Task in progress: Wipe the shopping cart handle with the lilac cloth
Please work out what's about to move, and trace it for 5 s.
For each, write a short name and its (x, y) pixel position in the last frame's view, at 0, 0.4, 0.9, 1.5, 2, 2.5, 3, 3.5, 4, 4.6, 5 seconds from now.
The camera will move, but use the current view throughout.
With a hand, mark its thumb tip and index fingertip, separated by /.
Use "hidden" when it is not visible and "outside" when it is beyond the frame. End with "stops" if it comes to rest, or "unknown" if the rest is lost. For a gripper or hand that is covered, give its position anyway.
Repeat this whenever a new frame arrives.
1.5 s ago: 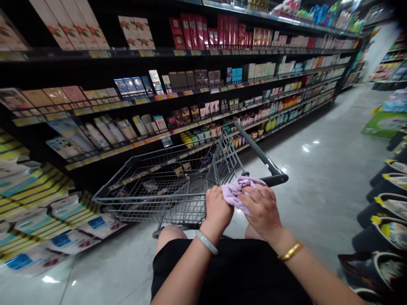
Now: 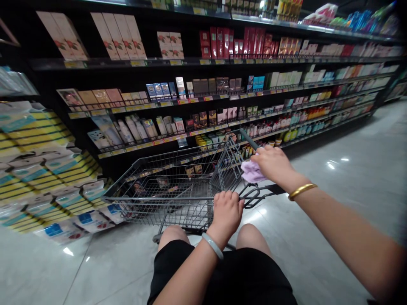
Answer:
lilac cloth: (253, 171) (267, 172) (240, 193) (239, 189) (243, 187) (240, 189) (234, 194) (245, 185) (251, 187) (241, 200) (245, 200)
left hand: (242, 201)/(237, 202) (242, 201)/(238, 202) (241, 205)/(239, 201) (240, 202)/(236, 200) (237, 201)/(234, 200) (230, 197)/(227, 198) (227, 196)/(227, 196) (227, 194)/(226, 195) (228, 194)/(226, 196) (228, 195)/(226, 196) (229, 198)/(225, 196)
right hand: (257, 161)/(257, 163) (272, 166)/(270, 167) (241, 207)/(238, 195) (236, 189)/(242, 186) (240, 183)/(238, 180) (245, 194)/(239, 190) (235, 200)/(230, 197) (244, 194)/(241, 188) (248, 196)/(245, 188) (244, 204)/(240, 197) (244, 205)/(243, 198)

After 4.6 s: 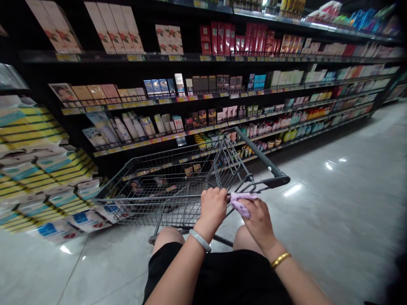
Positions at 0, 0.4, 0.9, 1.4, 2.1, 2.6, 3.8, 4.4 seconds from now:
lilac cloth: (242, 202) (245, 203) (243, 203) (245, 202) (249, 195) (242, 199) (241, 205) (237, 211)
grey wire shopping cart: (184, 185) (185, 185) (185, 185) (185, 185) (186, 184) (189, 185) stops
right hand: (244, 207)/(240, 199) (244, 208)/(243, 200) (242, 206)/(242, 199) (242, 205)/(243, 197) (244, 202)/(246, 194) (241, 203)/(241, 195) (239, 211)/(239, 202) (239, 213)/(237, 204)

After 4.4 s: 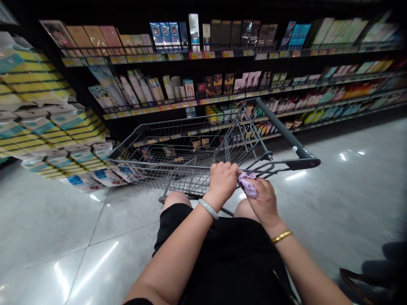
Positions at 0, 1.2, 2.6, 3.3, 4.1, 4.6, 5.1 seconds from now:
lilac cloth: (247, 184) (242, 163) (240, 152) (231, 153) (223, 152) (232, 164) (229, 161)
grey wire shopping cart: (202, 154) (201, 149) (199, 151) (193, 152) (195, 147) (198, 146) (198, 145)
left hand: (239, 172)/(235, 174) (210, 160)/(208, 163) (225, 156)/(216, 161) (225, 153)/(216, 159) (218, 149)/(213, 156) stops
right hand: (249, 186)/(249, 178) (245, 167)/(243, 158) (238, 157)/(238, 151) (233, 159)/(230, 150) (227, 157)/(227, 149) (230, 165)/(231, 160) (227, 164)/(226, 159)

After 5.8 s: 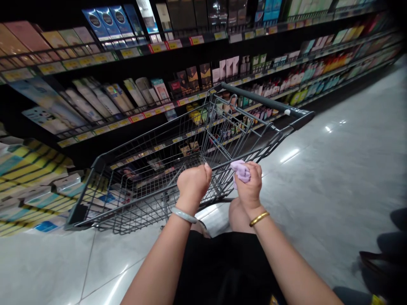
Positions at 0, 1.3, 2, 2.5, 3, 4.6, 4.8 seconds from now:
lilac cloth: (240, 171) (219, 187) (216, 188) (217, 193) (227, 189) hidden (222, 202)
right hand: (236, 175)/(238, 168) (217, 193)/(215, 183) (210, 197)/(207, 190) (214, 195)/(213, 189) (226, 188)/(229, 181) unknown

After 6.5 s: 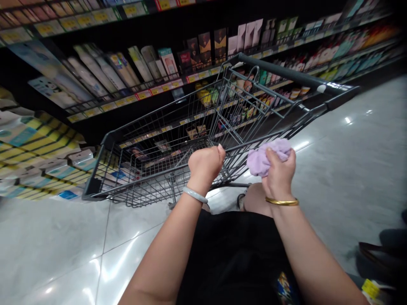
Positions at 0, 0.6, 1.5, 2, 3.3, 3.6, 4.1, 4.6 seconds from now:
lilac cloth: (267, 157) (249, 154) (232, 155) (226, 157) (211, 152) (205, 170) (203, 172) (203, 181)
left hand: (219, 147)/(213, 158) (220, 148)/(214, 158) (220, 151)/(215, 159) (205, 155)/(198, 163) (185, 155)/(182, 164) stops
right hand: (264, 152)/(275, 149) (243, 158)/(251, 151) (227, 163)/(228, 157) (221, 164)/(218, 157) (207, 162)/(204, 155) (205, 177)/(197, 171) (204, 178)/(198, 173) (201, 185)/(199, 181)

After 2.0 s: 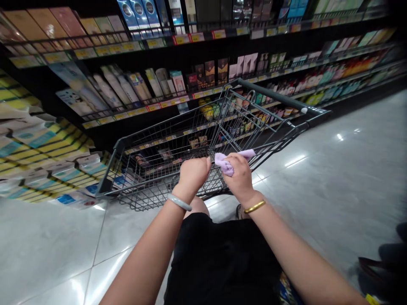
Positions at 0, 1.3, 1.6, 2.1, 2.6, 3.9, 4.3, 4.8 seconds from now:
lilac cloth: (229, 162) (216, 157) (208, 175) (207, 177) (206, 185) (215, 174) (212, 155) (205, 159)
left hand: (210, 159)/(203, 167) (192, 159)/(189, 168) (193, 158)/(189, 167) (194, 157)/(190, 167) (195, 158)/(190, 167) (196, 159)/(192, 169) (197, 161)/(193, 169) (176, 170)/(174, 178)
right hand: (225, 168)/(222, 161) (211, 166)/(209, 160) (208, 181)/(201, 175) (207, 182)/(202, 177) (204, 188)/(203, 185) (216, 166)/(221, 163) (209, 165)/(205, 157) (199, 165)/(199, 161)

